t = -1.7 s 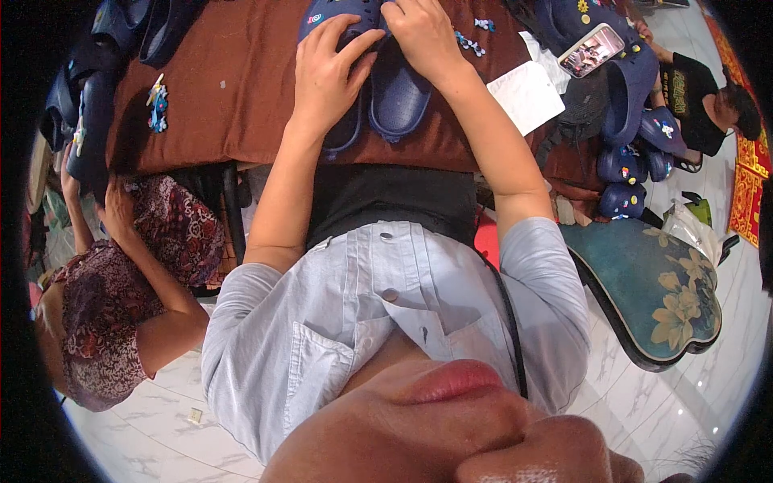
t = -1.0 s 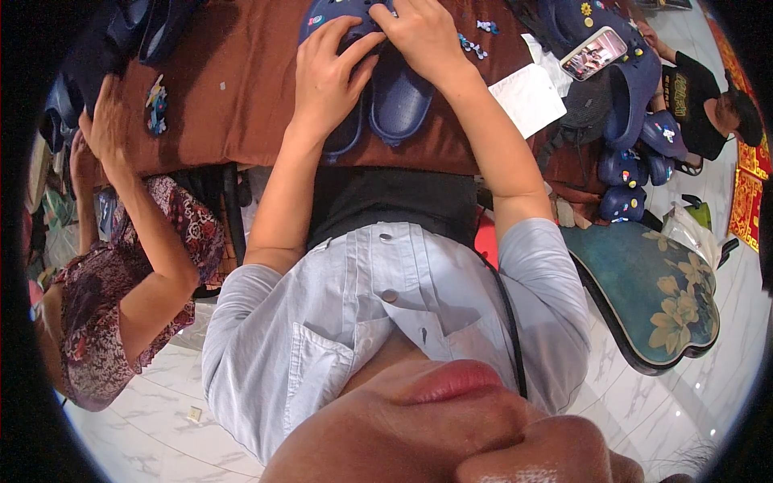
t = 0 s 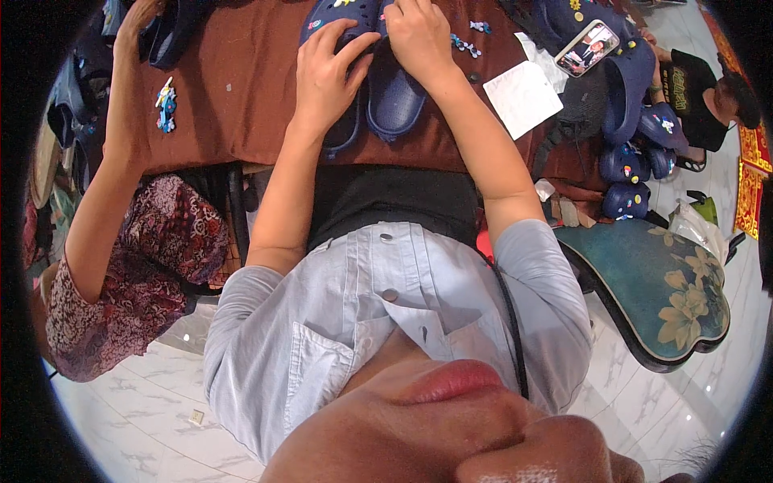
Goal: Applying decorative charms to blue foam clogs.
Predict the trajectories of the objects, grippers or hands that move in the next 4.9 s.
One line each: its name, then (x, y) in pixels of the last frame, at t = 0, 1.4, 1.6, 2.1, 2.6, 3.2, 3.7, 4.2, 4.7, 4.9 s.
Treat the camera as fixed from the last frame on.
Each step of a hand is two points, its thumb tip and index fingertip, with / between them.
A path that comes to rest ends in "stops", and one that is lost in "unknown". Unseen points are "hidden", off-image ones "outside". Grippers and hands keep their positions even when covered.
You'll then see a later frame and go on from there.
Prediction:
navy foam clog with cartoon charms: (337, 56) (337, 56) (337, 56) (337, 56) (337, 56) (335, 52) (335, 53) (333, 53) (315, 62) (313, 64)
blue flower charm: hidden hidden hidden (459, 34) (394, 52) stops
left hand: (369, 57)/(379, 33) (369, 57)/(378, 34) (368, 56)/(377, 34) (369, 56)/(378, 31) (368, 72)/(371, 56) (370, 50)/(353, 54) (377, 71)/(360, 42) (366, 75)/(355, 36) (351, 92)/(342, 52) (347, 93)/(335, 55)
right hand: (394, 19)/(396, 16) (446, 46)/(448, 32) (449, 52)/(448, 40) (457, 39)/(462, 31) (398, 64)/(402, 51) (396, 66)/(398, 56) (390, 67)/(397, 59) (392, 65)/(398, 58) (396, 63)/(400, 54) (393, 60)/(397, 50)

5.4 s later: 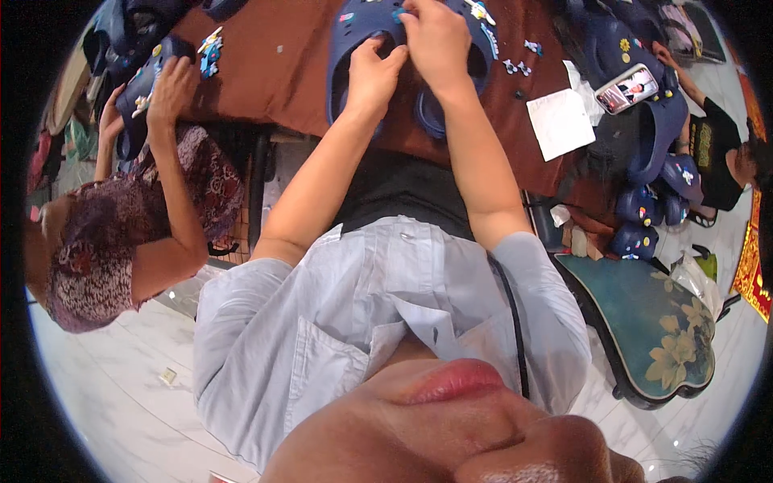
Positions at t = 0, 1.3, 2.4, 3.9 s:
left hand: (404, 49)/(395, 43) (389, 58)/(376, 43) (391, 51)/(372, 39) (399, 59)/(390, 48)
right hand: (408, 13)/(413, 11) (398, 41)/(391, 29) (392, 37)/(395, 29) (385, 37)/(383, 17)

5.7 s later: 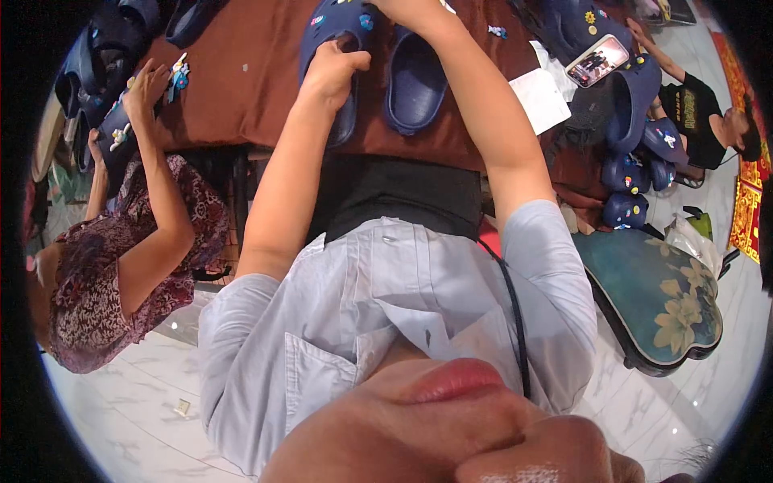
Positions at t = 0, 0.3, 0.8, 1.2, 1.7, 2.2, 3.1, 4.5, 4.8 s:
blue flower charm: (366, 22) (356, 22) (362, 22) (371, 23) (371, 23) (380, 32) (382, 35) (371, 24) (373, 19)
left hand: (366, 62)/(368, 44) (352, 71)/(360, 39) (353, 68)/(362, 44) (366, 71)/(376, 39) (366, 70)/(376, 42) (373, 76)/(377, 48) (379, 78)/(379, 53) (379, 62)/(373, 46) (384, 53)/(376, 44)
right hand: outside outside (379, 9)/(373, 2) (407, 5)/outside (391, 3)/outside (392, 18)/(386, 11) (398, 26)/(390, 20) (476, 71)/(486, 60) (468, 56)/(477, 45)

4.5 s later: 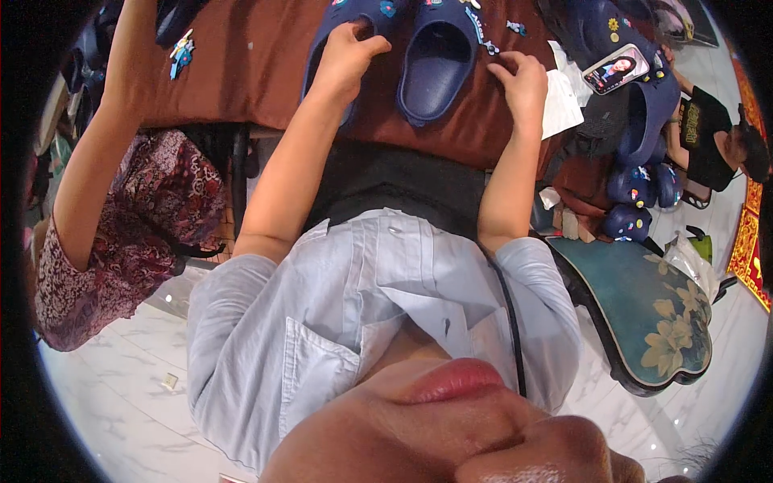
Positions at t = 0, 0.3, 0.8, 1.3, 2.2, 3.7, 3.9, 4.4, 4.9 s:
navy foam clog with cartoon charms: (345, 34) (350, 28) (352, 27) (352, 27) (359, 42) (361, 33) (361, 31) stops
blue flower charm: (388, 8) (390, 3) (397, 3) (397, 3) (407, 6) (399, 6) (398, 5) stops
small blue and white figure charm: (490, 48) (489, 45) (490, 37) (357, 47) (325, 1) (350, 5) (351, 3) hidden hidden
left hand: (392, 48)/(388, 31) (399, 39)/(391, 29) (382, 70)/(390, 41) (361, 54)/(362, 46) (329, 9)/(325, 7) (341, 29)/(351, 10) (343, 20)/(350, 8) (343, 20)/(347, 7) (341, 20)/(342, 8)
right hand: (491, 66)/(503, 57) (485, 50)/(495, 40) (486, 48)/(494, 40) (368, 64)/(373, 50) (349, 99)/(353, 90) (344, 101)/(345, 90) stops

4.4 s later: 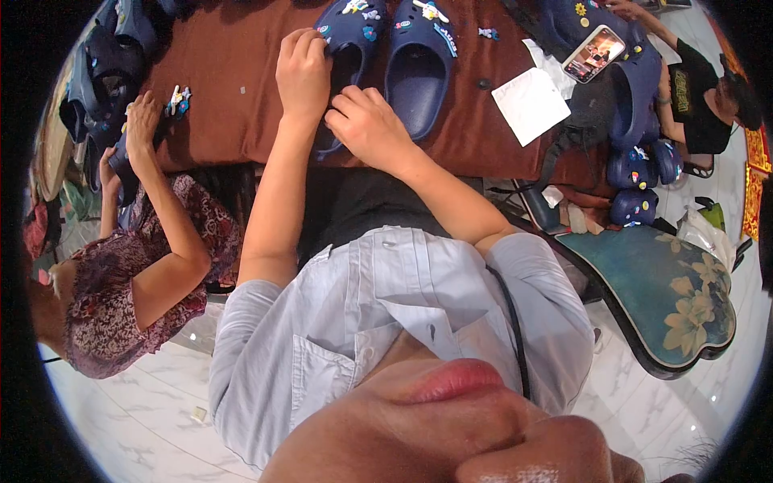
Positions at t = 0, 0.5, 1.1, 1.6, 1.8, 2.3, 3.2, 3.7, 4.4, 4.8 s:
navy foam clog with cartoon charms: (342, 60) (344, 58) (339, 56) (336, 61) (333, 63) (318, 44) hidden hidden hidden hidden
navy foam clog with cartoon charms: (419, 63) (419, 63) (419, 63) (419, 63) (419, 63) (389, 37) outside hidden hidden hidden
left hand: (323, 55)/(324, 42) (322, 55)/(321, 44) (317, 59)/(317, 40) (349, 107)/(347, 73) (399, 95)/(405, 45) (343, 49)/(346, 13) unknown
right hand: (336, 126)/(338, 124) (333, 127)/(336, 124) (327, 132)/(334, 127) (389, 105)/(393, 102) (458, 37)/(458, 39) (460, 21)/(461, 29) (412, 50)/(420, 57) (398, 51)/(408, 57) (392, 58)/(403, 62) (397, 60)/(409, 65)

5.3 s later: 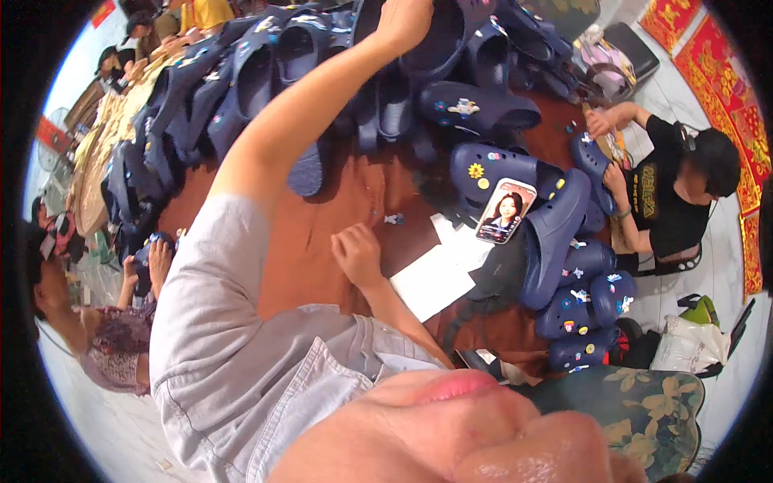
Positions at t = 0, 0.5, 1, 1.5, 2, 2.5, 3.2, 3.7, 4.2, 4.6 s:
navy clog with Alice banner and fish charms: (382, 27) (274, 226) (294, 242) (290, 248) (288, 249) (292, 247) stops
navy foam clog: (444, 27) (323, 247) (334, 272) (333, 274) (335, 273) (341, 267) stops
blue Alice banner charm: hidden (334, 199) hidden hidden hidden (380, 234) stops
small red and blue charm: hidden (349, 236) (351, 242) (354, 248) (356, 254) (347, 250) hidden hidden hidden hidden
blue flower charm: hidden (312, 215) (330, 238) (325, 242) (323, 240) (330, 235) (330, 234) (337, 238) (345, 243) hidden
left hand: (425, 2)/(422, 3) (303, 256)/(304, 248) (319, 275)/(328, 264) (315, 286)/(326, 268) (315, 279)/(321, 264) (325, 276)/(326, 265) stops
right hand: (334, 239)/(339, 244) (379, 205)/(379, 199) (338, 227)/(340, 217) (353, 228)/(352, 222) (370, 228)/(374, 213) (349, 256)/(348, 251) (357, 241)/(360, 226) (323, 236)/(324, 226) (346, 238)/(348, 235) (348, 251)/(353, 232)

